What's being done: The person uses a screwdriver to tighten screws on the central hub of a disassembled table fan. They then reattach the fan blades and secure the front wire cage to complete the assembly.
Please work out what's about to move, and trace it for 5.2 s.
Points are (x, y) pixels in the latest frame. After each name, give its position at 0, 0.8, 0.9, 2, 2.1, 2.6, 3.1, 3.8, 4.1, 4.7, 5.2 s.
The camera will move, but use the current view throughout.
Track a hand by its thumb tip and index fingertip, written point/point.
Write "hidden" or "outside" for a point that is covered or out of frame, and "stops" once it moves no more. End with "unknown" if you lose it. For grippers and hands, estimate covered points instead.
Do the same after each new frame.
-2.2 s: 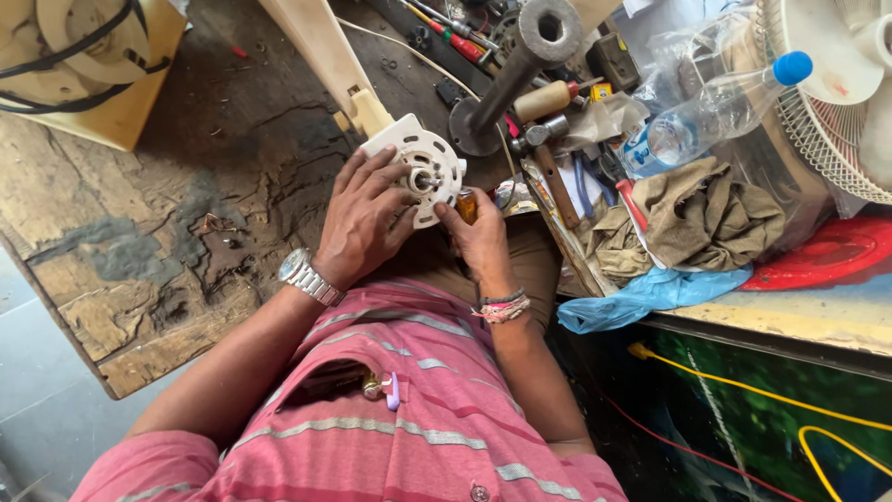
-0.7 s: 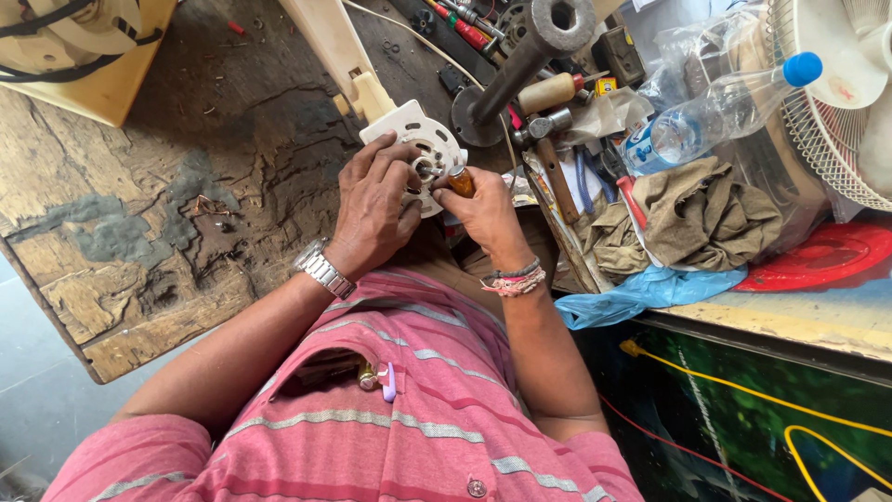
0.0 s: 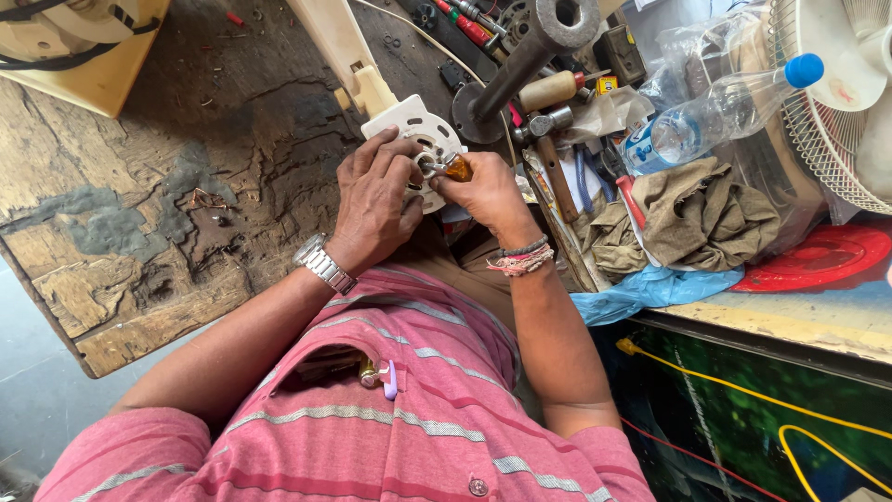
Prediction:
orange-handled screwdriver: (457, 170) (506, 189) (524, 192) (503, 167) (490, 170) (469, 177) (489, 196) (498, 208) (498, 203) (496, 208) (506, 214)
cream table fan body with motor and base: (343, 50) (341, 45) (343, 47) (344, 50) (343, 50) (345, 52) (346, 51) (314, 6) (315, 6) (308, 2) outside
left hand: (416, 204)/(417, 176) (420, 199)/(422, 152) (420, 199)/(424, 153) (421, 195)/(424, 155) (420, 195)/(423, 154) (418, 197)/(425, 157) stops
right hand: (433, 181)/(446, 181) (495, 205)/(506, 168) (514, 204)/(532, 167) (477, 165)/(526, 112) (455, 171)/(505, 108) (442, 190)/(469, 119) (479, 210)/(512, 171) (473, 215)/(520, 183) (495, 206)/(521, 168) (506, 239)/(494, 205) (507, 246)/(494, 214)

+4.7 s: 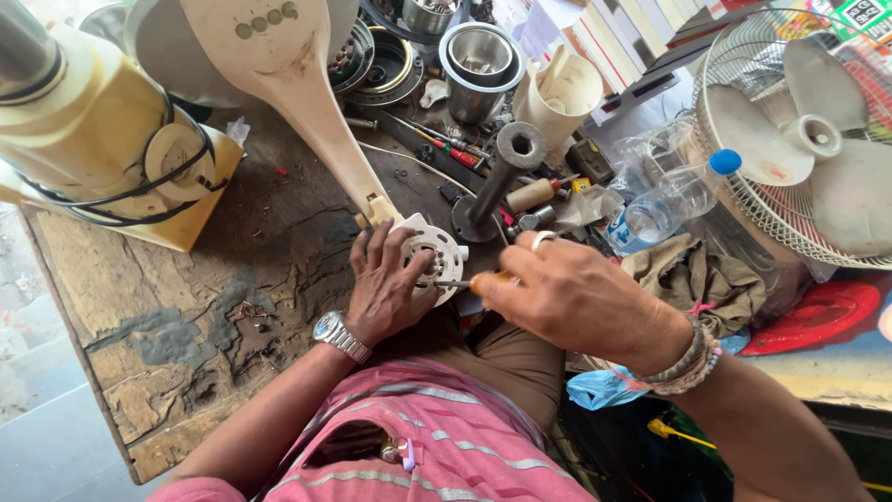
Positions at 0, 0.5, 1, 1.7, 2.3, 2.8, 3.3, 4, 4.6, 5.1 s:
orange-handled screwdriver: (482, 283) (490, 287) (486, 288) (484, 274) (500, 270) (494, 280) (489, 280) (498, 270) (493, 279) (485, 278)
left hand: (438, 292)/(433, 258) (437, 290)/(432, 252) (437, 289)/(432, 252) (437, 288)/(431, 250) (427, 314)/(429, 249) (425, 311)/(428, 248) (425, 311)/(427, 247) (427, 311)/(428, 247) (428, 305)/(428, 241) (428, 305)/(427, 239)
right hand: (493, 308)/(480, 281) (493, 313)/(479, 288) (487, 313)/(500, 290) (487, 285)/(508, 265) (491, 271)/(525, 247) (507, 279)/(546, 283) (492, 293)/(523, 281) (507, 266)/(539, 254) (482, 286)/(508, 269) (485, 291)/(513, 278)

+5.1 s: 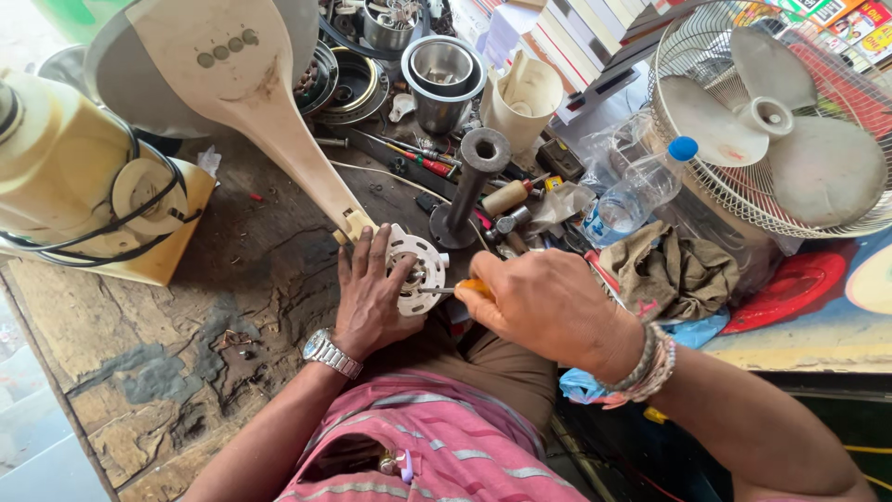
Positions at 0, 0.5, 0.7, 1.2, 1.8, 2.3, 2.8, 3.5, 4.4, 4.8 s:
orange-handled screwdriver: (468, 289) (483, 289) (470, 282) (449, 286) (466, 285) (453, 288) (456, 291) (467, 287) (463, 294) (454, 277)
cream table fan body with motor and base: (311, 162) (341, 189) (343, 198) (326, 175) (322, 173) (318, 170) (318, 170) (318, 173) (345, 193) (343, 193)
right hand: (469, 300)/(495, 286) (485, 282)/(517, 285) (456, 301)/(471, 276) (432, 272)/(419, 286) (519, 256)/(487, 280) (494, 322)/(475, 342) (486, 303)/(476, 319) (518, 324)/(498, 339) (520, 294)/(500, 284) (505, 240)/(477, 253)

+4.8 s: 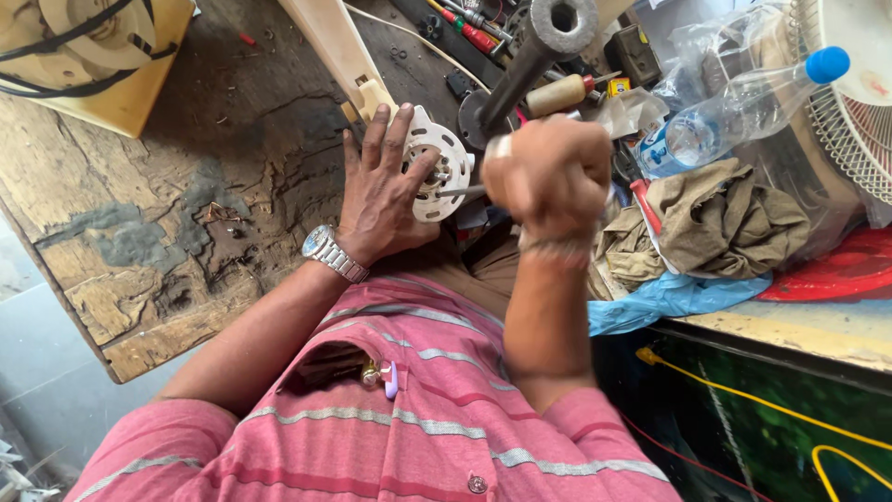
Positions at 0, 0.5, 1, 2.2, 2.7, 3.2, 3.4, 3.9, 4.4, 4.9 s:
orange-handled screwdriver: (485, 188) (509, 183) (490, 186) (508, 177) (514, 191) (501, 198) (487, 189) (486, 209) (486, 187) (503, 199)
cream table fan body with motor and base: (343, 54) (341, 50) (341, 58) (348, 53) (347, 53) (342, 54) (324, 31) (306, 6) (314, 16) (349, 54)
right hand: (566, 146)/(520, 159) (590, 174)/(528, 182) (526, 177)/(499, 199) (544, 169)/(517, 187) (597, 172)/(531, 182) (584, 184)/(553, 173) (533, 180)/(498, 181) (552, 213)/(524, 184) (535, 148)/(488, 151) (520, 222)/(517, 187)

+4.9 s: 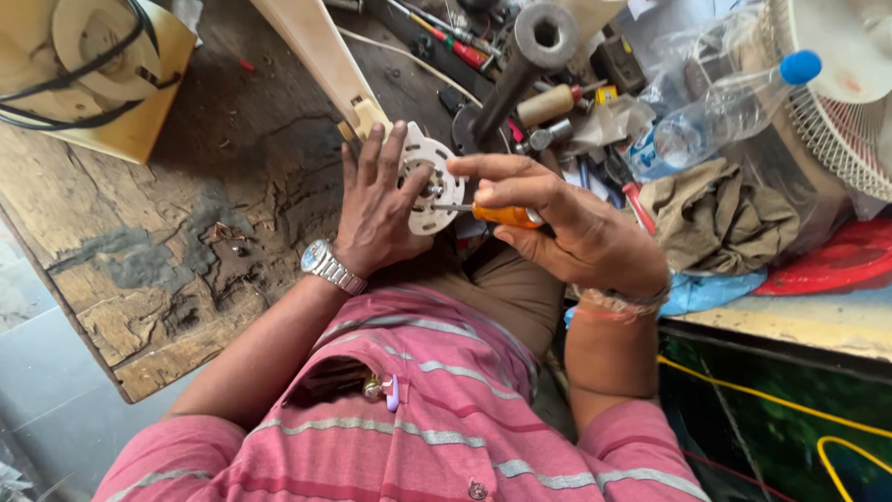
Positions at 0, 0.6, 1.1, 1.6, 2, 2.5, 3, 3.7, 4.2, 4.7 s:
orange-handled screwdriver: (491, 212) (501, 204) (499, 208) (496, 209) (515, 216) (494, 215) (596, 211) (491, 227) (687, 194) (781, 103)
cream table fan body with motor and base: (340, 74) (339, 72) (338, 68) (335, 71) (334, 72) (342, 76) (328, 63) (333, 60) (336, 97) (325, 77)
left hand: (427, 235)/(428, 168) (428, 233)/(430, 165) (428, 230)/(430, 163) (428, 229)/(430, 164) (432, 228)/(432, 162) (431, 229)/(433, 163) (439, 235)/(424, 172) (381, 96)/(383, 107) (437, 101)/(482, 110) (386, 41)/(444, 8)
right hand: (508, 233)/(502, 200) (499, 208)/(517, 170) (516, 231)/(525, 210) (504, 227)/(524, 205) (508, 198)/(557, 182) (498, 207)/(513, 180) (565, 186)/(594, 170) (459, 224)/(472, 214) (641, 165)/(660, 141) (703, 32)/outside

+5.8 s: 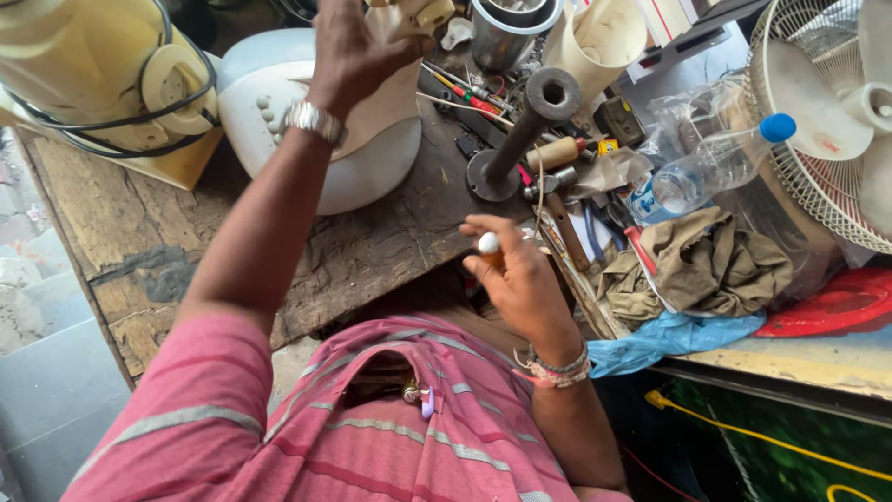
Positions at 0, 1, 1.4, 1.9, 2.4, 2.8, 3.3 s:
orange-handled screwdriver: (491, 254) (479, 235) (451, 195) stops
white wire fan cage: (850, 125) (850, 125) (850, 125) (850, 125) (850, 125) (850, 125) outside
white three-blade fan rotor: (874, 107) (874, 107) (874, 107) (874, 107) (874, 107) (874, 107) outside
left hand: (427, 38)/outside (286, 53)/(248, 3) outside/(253, 18) outside (344, 173)/(334, 186) (404, 224)/(397, 213) (403, 235)/(398, 229)
right hand: (470, 259)/(475, 216) (475, 259)/(484, 242) (443, 229)/(440, 198) (473, 272)/(474, 250) (519, 264)/(532, 245) (852, 258)/(806, 258) outside/(869, 192)

